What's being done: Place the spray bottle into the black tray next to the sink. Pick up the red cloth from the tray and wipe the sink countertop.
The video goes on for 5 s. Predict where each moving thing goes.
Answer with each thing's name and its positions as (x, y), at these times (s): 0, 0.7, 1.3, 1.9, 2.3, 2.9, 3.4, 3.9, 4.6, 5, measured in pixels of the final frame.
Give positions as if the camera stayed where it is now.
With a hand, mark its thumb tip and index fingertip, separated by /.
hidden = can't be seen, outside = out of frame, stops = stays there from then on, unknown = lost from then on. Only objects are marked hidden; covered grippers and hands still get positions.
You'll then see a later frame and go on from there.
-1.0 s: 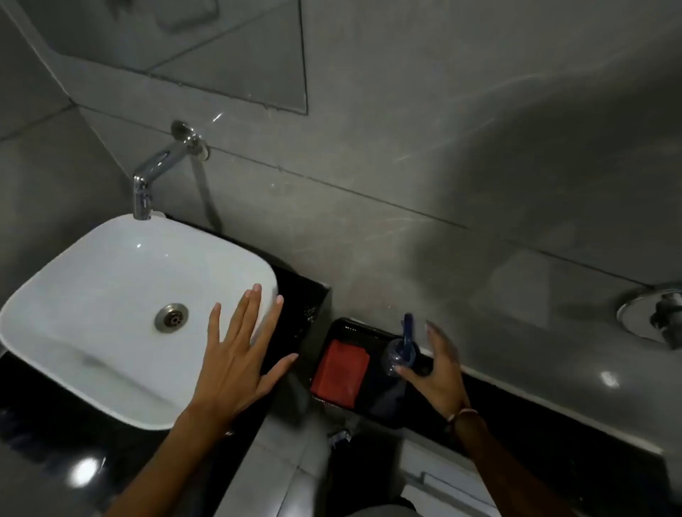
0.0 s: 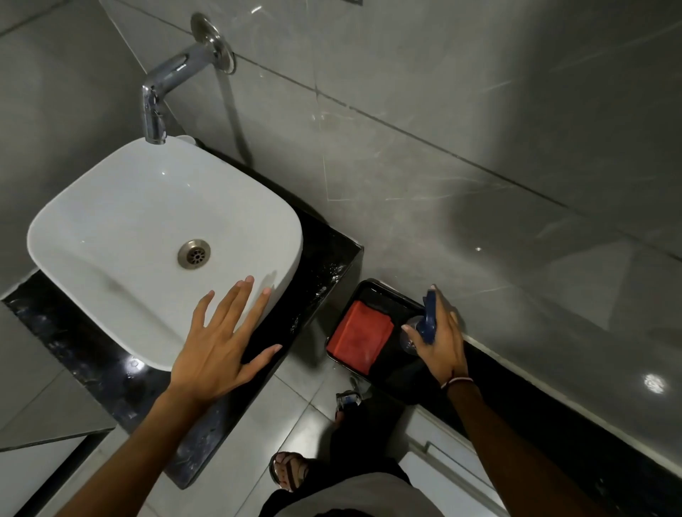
clear spray bottle with blue trigger: (422, 328) (410, 433) (418, 369) (436, 332) stops
red folded cloth: (360, 336) (360, 336) (360, 336) (360, 336) (358, 334) (334, 247) (327, 264) (266, 358) (193, 412) (167, 409)
left hand: (274, 344)/(261, 287) (273, 341)/(257, 284) (273, 341)/(256, 285) (268, 339)/(252, 285) (239, 335)/(224, 286) (222, 328)/(200, 283) (225, 331)/(204, 287) (223, 325)/(206, 282) (227, 398)/(193, 374) (180, 426)/(192, 390)
right hand: (405, 329)/(434, 289) (375, 379)/(390, 387) (409, 337)/(426, 336) (393, 375)/(411, 374) (356, 336)/(384, 349) (323, 263)/(334, 238) (330, 251)/(323, 235) (270, 342)/(272, 325) (178, 305)/(191, 298) (172, 336)/(190, 315)

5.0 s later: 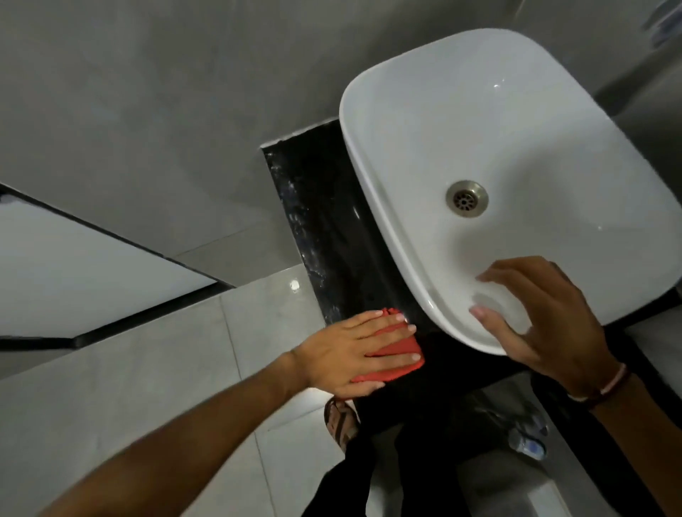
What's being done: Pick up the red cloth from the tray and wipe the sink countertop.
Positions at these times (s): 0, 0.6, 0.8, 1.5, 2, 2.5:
red folded cloth: (382, 350) (302, 210) (355, 303) (365, 284) (293, 173) (394, 376)
left hand: (386, 374)/(416, 348) (322, 218)/(318, 184) (365, 338)/(392, 316) (403, 299)/(392, 257) (311, 184)/(306, 156) (415, 390)/(419, 351)

